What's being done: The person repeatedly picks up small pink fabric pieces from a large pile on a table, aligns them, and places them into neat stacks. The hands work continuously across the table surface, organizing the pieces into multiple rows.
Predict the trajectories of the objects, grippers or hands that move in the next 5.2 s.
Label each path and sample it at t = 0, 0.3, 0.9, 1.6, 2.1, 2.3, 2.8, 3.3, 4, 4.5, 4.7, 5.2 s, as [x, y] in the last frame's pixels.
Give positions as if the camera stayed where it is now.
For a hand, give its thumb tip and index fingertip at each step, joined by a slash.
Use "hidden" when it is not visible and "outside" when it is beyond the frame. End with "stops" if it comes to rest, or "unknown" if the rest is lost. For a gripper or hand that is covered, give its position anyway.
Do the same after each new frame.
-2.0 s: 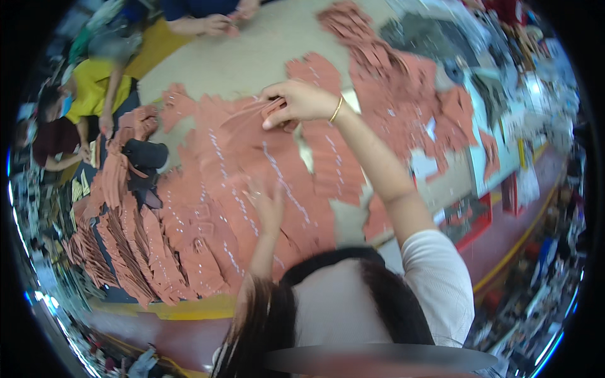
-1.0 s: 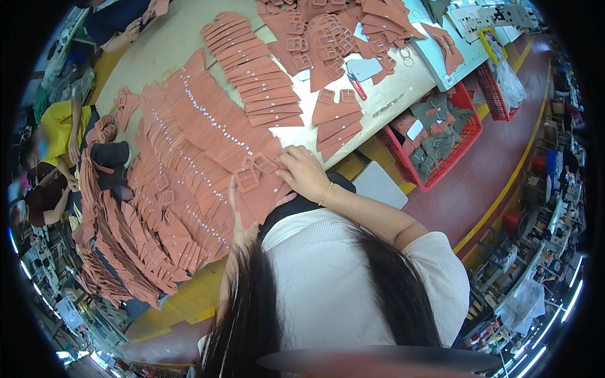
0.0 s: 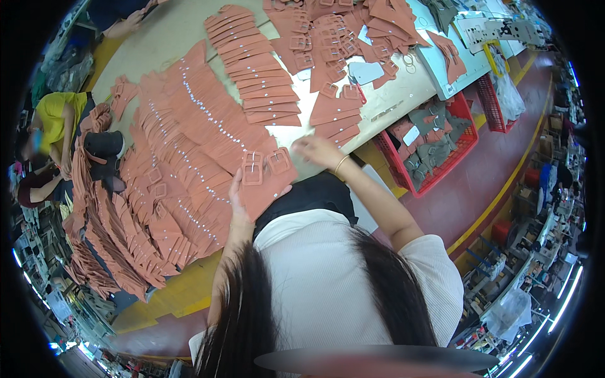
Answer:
pink fabric piece with buckles: [269, 174] [270, 178] [320, 79] [328, 89] hidden hidden hidden hidden hidden hidden hidden hidden
pink fabric piece with buckles: hidden hidden [263, 177] [271, 171] [312, 112] [319, 78] [335, 86] hidden hidden hidden hidden [332, 84]
pink fabric piece with buckles: hidden hidden hidden [179, 47] [179, 47] [179, 47] [179, 47] [179, 47] [182, 55] [162, 30] [197, 48] [249, 149]
left hand: [239, 169]/[262, 157] [244, 171]/[257, 162] [252, 174]/[260, 165] [265, 174]/[269, 167] [261, 168]/[269, 161] [260, 168]/[270, 162] [241, 160]/[247, 155] [226, 126]/[208, 110] unknown
right hand: [295, 150]/[296, 143] [285, 167]/[289, 157] [331, 75]/[336, 70] [325, 101]/[330, 97] [309, 109]/[313, 99] [335, 77]/[339, 65] [352, 87]/[358, 79] [279, 45]/[279, 37] [187, 44]/[188, 37] [172, 24]/[174, 13] [211, 47]/[215, 32] [263, 147]/[257, 139]

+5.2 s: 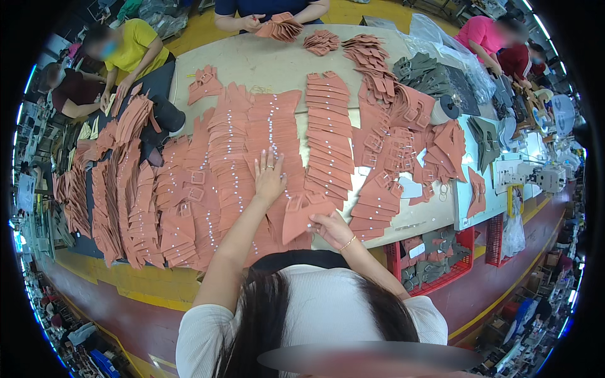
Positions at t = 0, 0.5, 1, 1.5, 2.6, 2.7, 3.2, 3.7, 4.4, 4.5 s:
pink fabric piece with buckles: [304, 213] [296, 233] [300, 231] [300, 232] [287, 199] [284, 185] [276, 152] stops
left hand: [285, 175]/[281, 155] [278, 208]/[301, 210] [289, 211]/[305, 206] [289, 214]/[304, 208] [274, 189]/[285, 179] [269, 176]/[279, 167] [268, 148]/[271, 147] [271, 151]/[272, 149] stops
right hand: [312, 215]/[310, 206] [303, 237]/[300, 225] [309, 229]/[305, 221] [308, 226]/[304, 219] [312, 204]/[312, 206] [311, 194]/[311, 196] [307, 142]/[307, 141] [274, 50]/[273, 38] [296, 78]/[294, 61] [296, 78]/[294, 61]

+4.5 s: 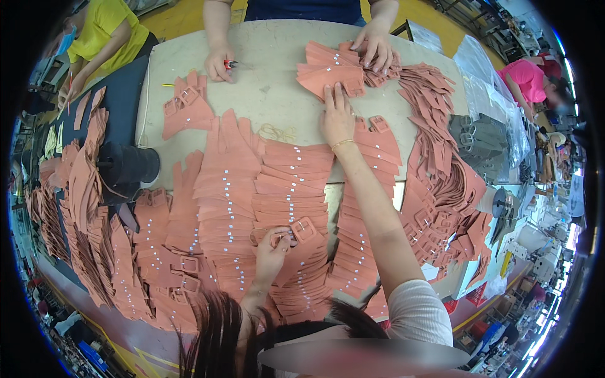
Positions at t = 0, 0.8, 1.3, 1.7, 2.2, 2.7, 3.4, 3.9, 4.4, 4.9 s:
right hand: [328, 112]/[330, 87] [323, 113]/[329, 87] [368, 66]/[381, 55] [377, 74]/[383, 62] [394, 76]/[394, 54] [396, 86]/[391, 66] [357, 156]/[360, 140] stops

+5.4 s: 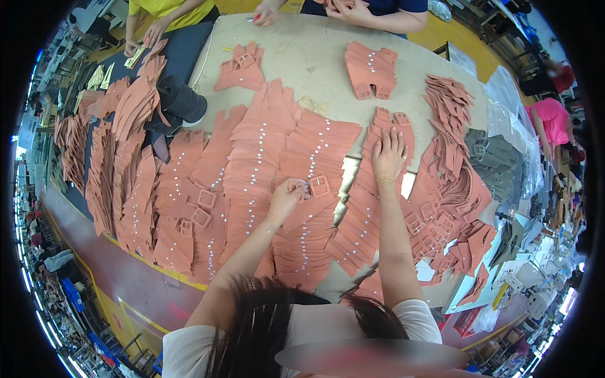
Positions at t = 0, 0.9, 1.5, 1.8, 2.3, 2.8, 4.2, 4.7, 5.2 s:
pink fabric piece with buckles: [309, 198] [308, 197] [307, 198] [306, 198] [306, 200] [306, 200] [310, 257] [281, 277] [296, 292]
fanned bunch of pink fabric pieces: [371, 70] [371, 70] [399, 93] [395, 86] [403, 80] [408, 90] hidden hidden hidden
left hand: [303, 186]/[304, 184] [300, 188]/[303, 184] [299, 188]/[301, 185] [299, 189]/[301, 185] [298, 190]/[300, 186] [299, 191]/[301, 187] [298, 242]/[311, 233] [275, 274]/[280, 255] [287, 290]/[296, 267]
right hand: [380, 142]/[385, 131] [379, 142]/[386, 131] [368, 123]/[369, 113] [371, 96]/[382, 82] [407, 75]/[417, 64] [425, 93]/[433, 90] [310, 300]/[307, 285] [285, 316]/[284, 300] [290, 316]/[289, 300]

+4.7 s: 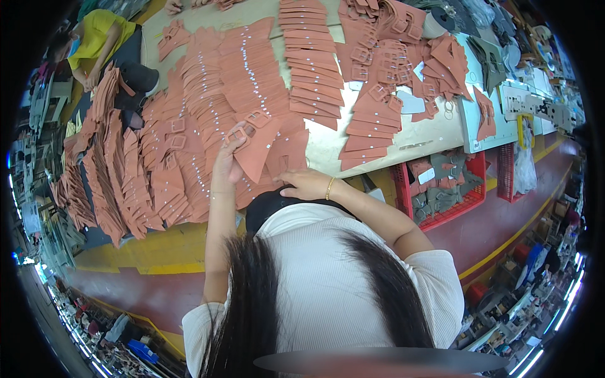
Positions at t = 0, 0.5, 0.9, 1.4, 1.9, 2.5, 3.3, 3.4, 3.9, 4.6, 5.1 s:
pink fabric piece with buckles: [254, 144] [264, 136] [266, 135] [265, 145] [270, 122] [271, 127] [272, 127] [272, 125] [272, 122] [271, 121] [291, 155]
left hand: [244, 138]/[244, 123] [250, 133]/[251, 111] [253, 132]/[255, 112] [253, 136]/[258, 131] [256, 124]/[258, 131] [256, 129]/[256, 137] [256, 130]/[259, 137] [257, 128]/[260, 135] [261, 132]/[267, 130] [260, 126]/[260, 128] [279, 155]/[284, 154]
right hand: [284, 194]/[277, 180] [285, 186]/[278, 171] [286, 182]/[279, 167] [310, 175]/[306, 161] [327, 94]/[324, 82] [328, 33]/[319, 18] [316, 47]/[315, 47] [314, 46]/[314, 46] [307, 46]/[305, 41] [301, 135]/[300, 132] [309, 127]/[298, 132]

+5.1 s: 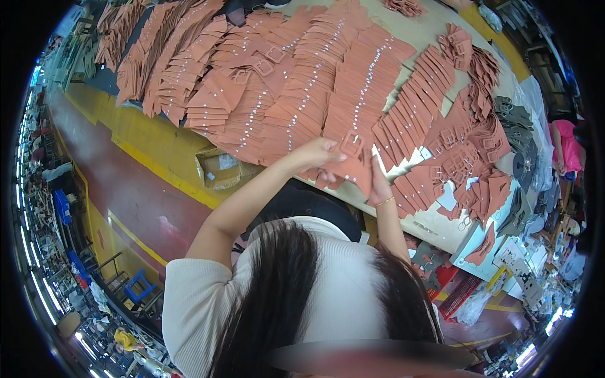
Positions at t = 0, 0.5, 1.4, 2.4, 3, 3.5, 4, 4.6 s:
pink fabric piece with buckles: [348, 163] [300, 153] [240, 76] [226, 88] [210, 95] [212, 95] [214, 94] [211, 98]
darker pink fabric piece with buckles: [265, 49] [265, 49] [265, 49] [265, 49] [261, 59] [263, 59] [232, 22] [220, 58]
left hand: [346, 157]/[346, 158] [274, 148]/[292, 152] [239, 73]/[244, 82] [221, 84]/[226, 85] [203, 91]/[207, 90] stops
right hand: [376, 154]/[362, 148] [318, 152]/[320, 140] [292, 163]/[308, 139] [262, 83]/[267, 68] [269, 74]/[271, 66] [270, 73]/[272, 64] [238, 33]/[236, 22] [258, 85]/[256, 82]

